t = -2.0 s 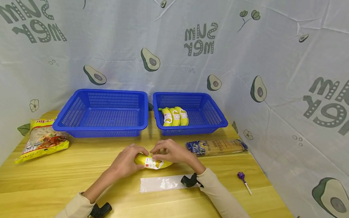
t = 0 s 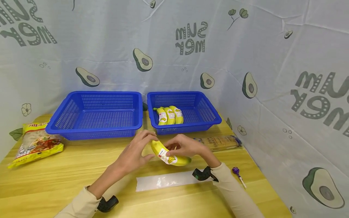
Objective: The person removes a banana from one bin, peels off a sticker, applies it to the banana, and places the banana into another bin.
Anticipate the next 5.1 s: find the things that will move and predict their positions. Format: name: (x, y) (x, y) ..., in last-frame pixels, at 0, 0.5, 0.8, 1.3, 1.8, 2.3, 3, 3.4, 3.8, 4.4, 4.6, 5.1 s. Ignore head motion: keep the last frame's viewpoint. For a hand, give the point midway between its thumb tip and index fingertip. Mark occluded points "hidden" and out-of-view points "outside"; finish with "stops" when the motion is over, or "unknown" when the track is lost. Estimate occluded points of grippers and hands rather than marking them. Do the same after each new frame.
yellow banana with sticker: (166, 156) (173, 144) (174, 137) (178, 123) (179, 111) (180, 106) (184, 107) (185, 109) (186, 112) stops
left hand: (162, 150) (159, 142) (162, 136) (161, 128) stops
right hand: (171, 154) (179, 138) (181, 129) (184, 115) (187, 104) (187, 101) (192, 102) (193, 105) (194, 109) (194, 114) stops

